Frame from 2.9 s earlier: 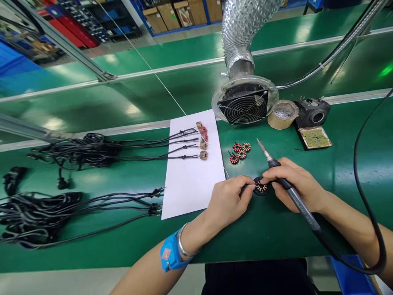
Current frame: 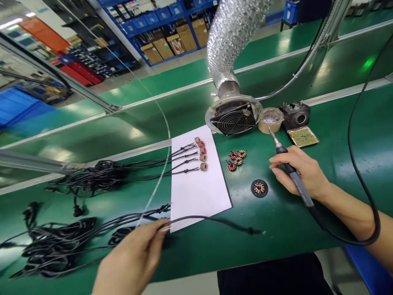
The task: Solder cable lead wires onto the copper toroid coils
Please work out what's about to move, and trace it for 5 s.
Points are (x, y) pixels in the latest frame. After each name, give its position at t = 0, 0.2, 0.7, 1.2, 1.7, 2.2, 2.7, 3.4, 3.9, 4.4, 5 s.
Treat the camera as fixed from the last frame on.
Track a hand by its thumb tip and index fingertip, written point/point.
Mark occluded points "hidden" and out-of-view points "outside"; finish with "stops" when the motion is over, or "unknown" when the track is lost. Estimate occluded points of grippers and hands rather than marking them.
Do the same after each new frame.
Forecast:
soldering iron: (294, 175) (294, 177) (293, 186) (279, 187) (273, 185) (277, 188) (280, 194) (282, 197) (280, 212) (277, 208) (279, 200)
black power cable: hidden (142, 236) (137, 237) (127, 240) (129, 236) (128, 235) (128, 236) (130, 235) (133, 234) (123, 238) (125, 235)
thin silver solder wire: hidden (175, 113) (157, 121) (161, 106) (158, 110) (156, 109) (156, 107) (159, 105) (149, 106) (142, 109) (173, 111)
right hand: (277, 169)/(270, 163) (277, 169)/(270, 163) (277, 187)/(269, 175) (259, 187)/(255, 178) (251, 188)/(248, 172) (255, 190)/(250, 175) (255, 193)/(255, 179) (255, 201)/(252, 181) (258, 204)/(260, 203) (258, 203)/(258, 200) (262, 206)/(257, 197)

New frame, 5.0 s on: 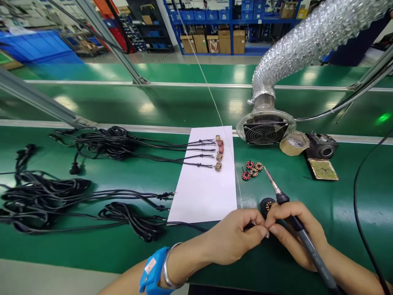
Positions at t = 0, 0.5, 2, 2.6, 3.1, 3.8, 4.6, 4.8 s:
soldering iron: (300, 230) (294, 228) (307, 240) (300, 245) (351, 240) (337, 237) (333, 251) (331, 255)
black power cable: (132, 216) (139, 214) (132, 217) (138, 216) (141, 219) (149, 217) stops
thin silver solder wire: (215, 107) (218, 118) (208, 101) (204, 104) (210, 103) (212, 110) stops
left hand: (269, 231)/(261, 237) (264, 239)/(266, 244) (267, 231)/(267, 241) (267, 227)/(264, 235) (261, 207)/(260, 213) stops
right hand: (275, 230)/(277, 220) (279, 241)/(276, 223) (283, 231)/(273, 223) (281, 229)/(268, 225) (318, 223)/(315, 200) (309, 226)/(301, 217) (306, 236)/(293, 224) (306, 238)/(291, 227)

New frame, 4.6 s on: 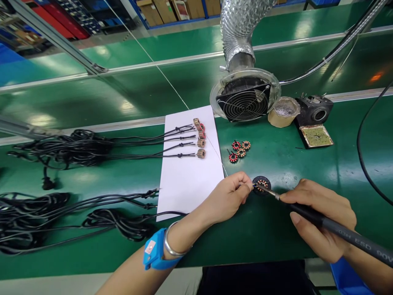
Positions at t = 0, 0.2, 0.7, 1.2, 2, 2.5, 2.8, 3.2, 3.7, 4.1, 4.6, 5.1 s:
soldering iron: (325, 223) (322, 228) (325, 225) (291, 202) (287, 202) (286, 205) (286, 207) (286, 210) (283, 206) (281, 204) (278, 210) (288, 213)
thin silver solder wire: (170, 84) (170, 86) (171, 87) (170, 82) (170, 80) (166, 86) (165, 85) (165, 83) (169, 81) (173, 78) (171, 79) (155, 86)
left hand: (251, 184)/(250, 193) (252, 184)/(250, 193) (252, 184)/(251, 193) (255, 187)/(251, 198) (255, 188)/(254, 196) (259, 191)/(256, 197) (257, 192)/(256, 197) (258, 194)/(256, 200) (255, 195)/(257, 201) (254, 195)/(255, 198) (255, 193)/(256, 197) (259, 191)/(255, 203)
right hand: (297, 210)/(281, 201) (297, 212)/(279, 205) (300, 216)/(286, 205) (271, 190)/(259, 188) (266, 190)/(256, 186) (263, 192)/(256, 186) (265, 196)/(255, 190) (263, 197)/(256, 192) (264, 193)/(253, 191) (263, 194)/(251, 187) (264, 195)/(250, 185) (274, 198)/(258, 190)

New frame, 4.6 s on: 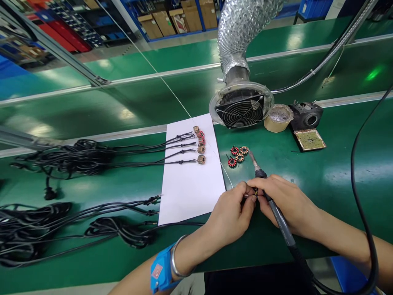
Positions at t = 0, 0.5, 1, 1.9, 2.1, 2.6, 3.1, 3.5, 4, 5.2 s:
soldering iron: (276, 211) (284, 214) (333, 228) (330, 233) (329, 236) (333, 235) (331, 235) (331, 235) (333, 234) (290, 209)
black power cable: (119, 228) (122, 228) (126, 231) (129, 230) (130, 230) (133, 229) (133, 229) (134, 229) (134, 229) (133, 225)
thin silver solder wire: (173, 93) (159, 100) (159, 104) (166, 108) (165, 109) (166, 108) (166, 108) (167, 108) (167, 109) (173, 101)
left hand: (253, 196)/(255, 200) (257, 194)/(255, 205) (255, 196)/(253, 207) (256, 197)/(254, 207) (256, 197)/(254, 207) (255, 198)/(253, 208) (256, 198)/(253, 208) (255, 197)/(253, 208) (254, 198)/(253, 208) (257, 194)/(258, 206)
right hand: (262, 197)/(248, 188) (271, 200)/(256, 193) (311, 223)/(299, 208) (307, 226)/(292, 214) (307, 229)/(292, 217) (310, 229)/(297, 216) (307, 229)/(293, 216) (308, 229)/(295, 217) (308, 227)/(296, 212) (267, 193)/(259, 193)

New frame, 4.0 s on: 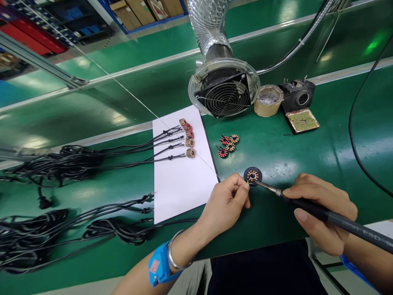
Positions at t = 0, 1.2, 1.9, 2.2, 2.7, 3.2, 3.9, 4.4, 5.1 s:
soldering iron: (323, 213) (281, 192) (274, 199) (291, 183) (323, 185) (322, 187) (325, 196) (326, 195) (331, 190)
black power cable: (119, 228) (116, 224) (114, 227) (115, 229) (123, 222) (126, 221) (127, 221) (126, 221) (117, 226)
thin silver solder wire: (136, 98) (142, 90) (126, 96) (127, 95) (131, 101) (134, 102) (134, 101) (134, 103) (128, 98)
left hand: (247, 185)/(246, 196) (249, 182)/(251, 193) (255, 182)/(255, 195) (255, 177)/(253, 185) (253, 174)/(253, 181) (254, 172)/(254, 182) (254, 172)/(254, 182) (253, 173)/(253, 182) (253, 181)/(252, 191)
right hand: (299, 209)/(285, 195) (258, 180)/(249, 180) (259, 191)/(246, 184) (272, 177)/(262, 175) (298, 184)/(291, 173) (298, 184)/(290, 175) (305, 193)/(292, 182) (304, 192)/(292, 181) (308, 187)/(298, 175)

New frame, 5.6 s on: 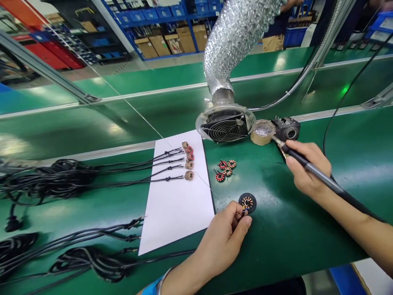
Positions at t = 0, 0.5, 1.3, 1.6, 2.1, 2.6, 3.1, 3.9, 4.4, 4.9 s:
soldering iron: (309, 166) (268, 209) (271, 201) (277, 199) (281, 202) (280, 207) (278, 214) (282, 206) (279, 212) (280, 209)
black power cable: (95, 259) (92, 258) (178, 244) (184, 243) (68, 276) (75, 271) (82, 267) (85, 264) (184, 239) (198, 230)
copper toroid coil: (247, 202) (246, 204) (260, 207) (261, 207) (260, 212) (261, 215) (259, 221) (262, 211) (266, 212) (272, 211)
thin silver solder wire: (142, 117) (149, 118) (156, 111) stops
left hand: (248, 215)/(244, 223) (246, 218)/(243, 200) (245, 213)/(244, 203) (243, 218)/(246, 214) (243, 217)/(249, 213) (245, 221)/(251, 217) (246, 223)/(252, 222) (245, 217)/(251, 214) stops
right hand: (286, 161)/(283, 147) (256, 210)/(249, 202) (263, 217)/(256, 192) (256, 219)/(252, 193) (258, 205)/(257, 195) (261, 212)/(255, 203) (258, 218)/(250, 210) (260, 212)/(253, 198) (264, 219)/(252, 206) (261, 225)/(250, 204)

